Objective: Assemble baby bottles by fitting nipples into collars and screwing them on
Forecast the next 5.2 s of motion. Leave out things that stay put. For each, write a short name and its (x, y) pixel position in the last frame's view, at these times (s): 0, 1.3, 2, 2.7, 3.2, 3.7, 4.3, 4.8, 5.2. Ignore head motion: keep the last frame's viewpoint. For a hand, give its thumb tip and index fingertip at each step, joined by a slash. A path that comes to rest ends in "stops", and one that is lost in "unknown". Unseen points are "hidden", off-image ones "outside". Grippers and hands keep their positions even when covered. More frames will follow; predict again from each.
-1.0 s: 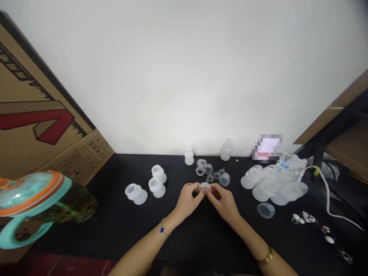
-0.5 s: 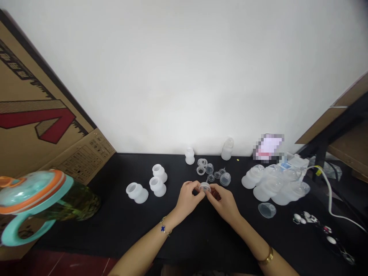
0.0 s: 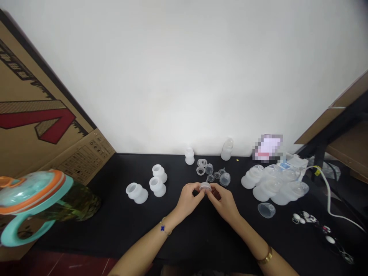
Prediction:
right hand: (208, 190)/(206, 189) (207, 192)/(207, 194) (207, 192)/(208, 195) (206, 191)/(207, 194) (207, 191)/(206, 191) (207, 191)/(206, 192) (206, 191)/(207, 194) (207, 192)/(209, 195) (206, 192)/(209, 197)

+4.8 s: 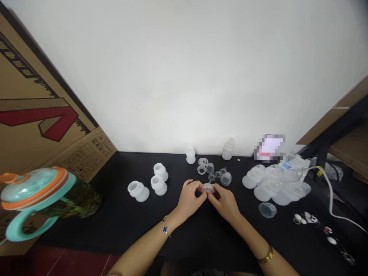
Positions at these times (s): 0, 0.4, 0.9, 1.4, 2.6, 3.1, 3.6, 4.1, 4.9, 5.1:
right hand: (208, 191)/(210, 195) (208, 191)/(210, 196) (207, 191)/(211, 196) (207, 192)/(211, 196) (208, 190)/(207, 187) (208, 190)/(206, 187) (209, 190)/(208, 189) stops

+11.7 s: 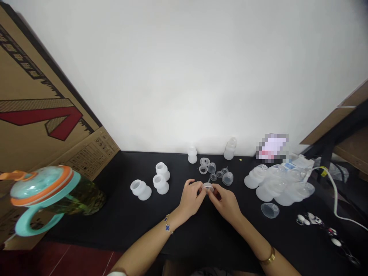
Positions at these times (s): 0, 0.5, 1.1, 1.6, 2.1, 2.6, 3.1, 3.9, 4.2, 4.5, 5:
left hand: (204, 187)/(202, 195) (204, 187)/(202, 195) (204, 187)/(202, 195) (205, 187)/(203, 194) (203, 186)/(201, 194) (204, 186)/(204, 191) (205, 187)/(207, 189) (205, 188)/(205, 192) stops

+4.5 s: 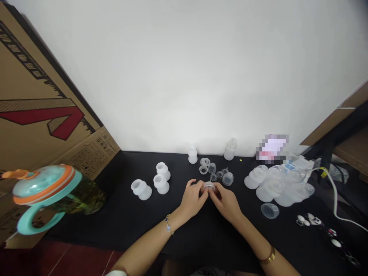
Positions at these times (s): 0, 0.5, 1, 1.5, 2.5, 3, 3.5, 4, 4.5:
left hand: (206, 188)/(205, 194) (205, 188)/(204, 194) (205, 188)/(203, 194) (205, 187)/(204, 195) (206, 188)/(210, 186) (206, 189)/(206, 193) (206, 189)/(205, 194) stops

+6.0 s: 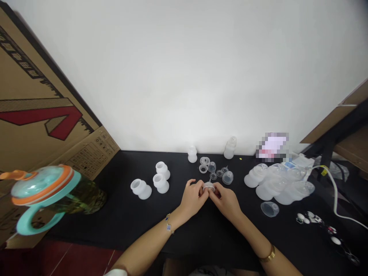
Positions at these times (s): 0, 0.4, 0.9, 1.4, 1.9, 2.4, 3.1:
right hand: (209, 189)/(214, 195) (211, 187)/(209, 188) (210, 188)/(209, 186) (211, 188)/(209, 189) (210, 188)/(211, 192) stops

